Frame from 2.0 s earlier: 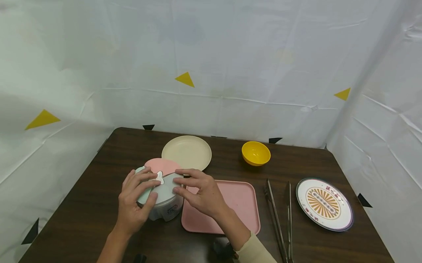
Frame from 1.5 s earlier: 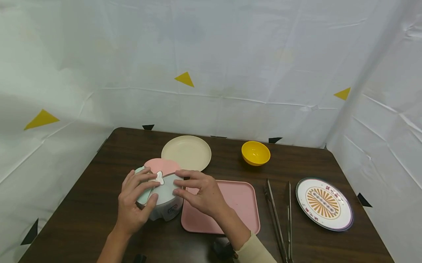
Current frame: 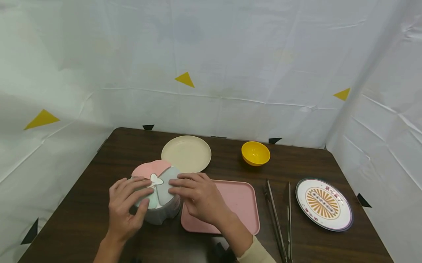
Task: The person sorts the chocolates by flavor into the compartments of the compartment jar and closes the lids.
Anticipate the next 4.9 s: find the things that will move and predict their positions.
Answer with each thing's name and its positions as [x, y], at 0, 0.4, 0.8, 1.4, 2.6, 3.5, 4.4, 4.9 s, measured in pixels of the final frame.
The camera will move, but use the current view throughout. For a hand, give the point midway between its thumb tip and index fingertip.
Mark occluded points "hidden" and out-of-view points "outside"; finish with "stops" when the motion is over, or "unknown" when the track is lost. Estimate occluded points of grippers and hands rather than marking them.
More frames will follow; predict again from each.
left hand: [154, 191] [147, 193] [155, 196] [158, 199] [164, 192] [153, 182] stops
right hand: [178, 189] [175, 192] [172, 199] [177, 193] [184, 181] [183, 177] [210, 181] [264, 192]

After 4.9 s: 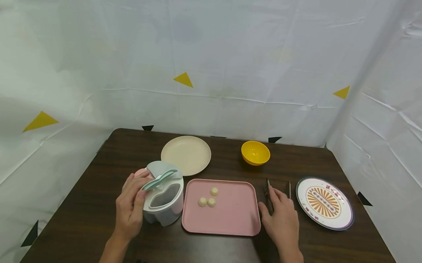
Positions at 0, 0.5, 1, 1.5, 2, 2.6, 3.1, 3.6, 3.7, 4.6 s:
metal tongs: [282, 216] [282, 216] [282, 217] [286, 214] [264, 202] [237, 203] [237, 204] [238, 203] [238, 202] [214, 199]
white chocolate ball: [214, 191] [214, 191] [214, 191] [214, 191] [214, 191] [214, 191] [214, 191] [215, 189] [215, 187] [186, 182]
right hand: [264, 191] [282, 207] [280, 210] [284, 205] [264, 197] [237, 201] [237, 200] [238, 199] [238, 198] [220, 198]

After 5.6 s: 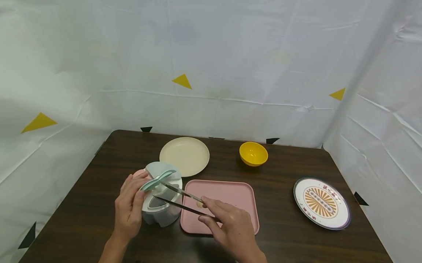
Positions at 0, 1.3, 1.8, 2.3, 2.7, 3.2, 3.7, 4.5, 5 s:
metal tongs: [197, 205] [230, 209] [230, 209] [231, 209] [234, 206] [225, 199] [204, 200] [198, 204] [211, 200]
white chocolate ball: [210, 203] [210, 203] [210, 203] [209, 201] [211, 196] [199, 188] [174, 189] [170, 218] [170, 218]
right hand: [201, 205] [234, 208] [234, 209] [234, 209] [237, 206] [231, 200] [211, 200] [204, 202] [216, 199]

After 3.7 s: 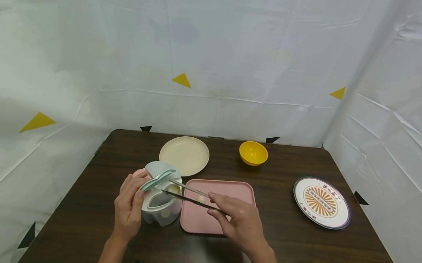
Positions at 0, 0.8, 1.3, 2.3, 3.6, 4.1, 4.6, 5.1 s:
metal tongs: [204, 200] [197, 204] [211, 200] [221, 206] [225, 204] [224, 196] [210, 199] [199, 202]
white chocolate ball: [173, 189] [169, 217] stops
white chocolate ball: [201, 199] [201, 199] [201, 199] [201, 199] [203, 195] [199, 184] [180, 187] [168, 191]
right hand: [211, 200] [203, 202] [216, 199] [225, 205] [228, 203] [229, 197] [216, 199] [205, 201]

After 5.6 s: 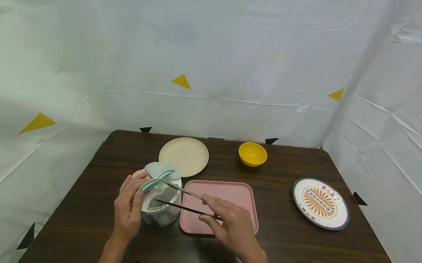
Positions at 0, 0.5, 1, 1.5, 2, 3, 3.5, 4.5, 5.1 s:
metal tongs: [197, 205] [209, 203] [247, 199] [279, 210] [282, 213] [278, 215] stops
right hand: [202, 203] [213, 201] [247, 198] [277, 204] [282, 207] [277, 208] [274, 210] [240, 191] [189, 179]

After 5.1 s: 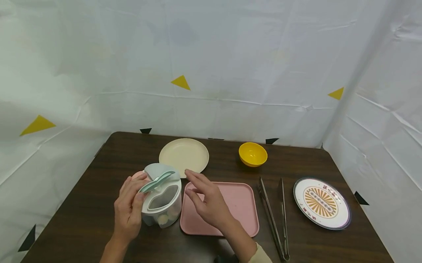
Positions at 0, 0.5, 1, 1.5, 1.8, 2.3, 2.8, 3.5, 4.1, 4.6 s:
left hand: [151, 185] [151, 185] [151, 185] [153, 189] [155, 192] [159, 195] stops
right hand: [189, 180] [179, 179] [178, 179] [179, 181] [180, 183] [181, 187] [181, 189] stops

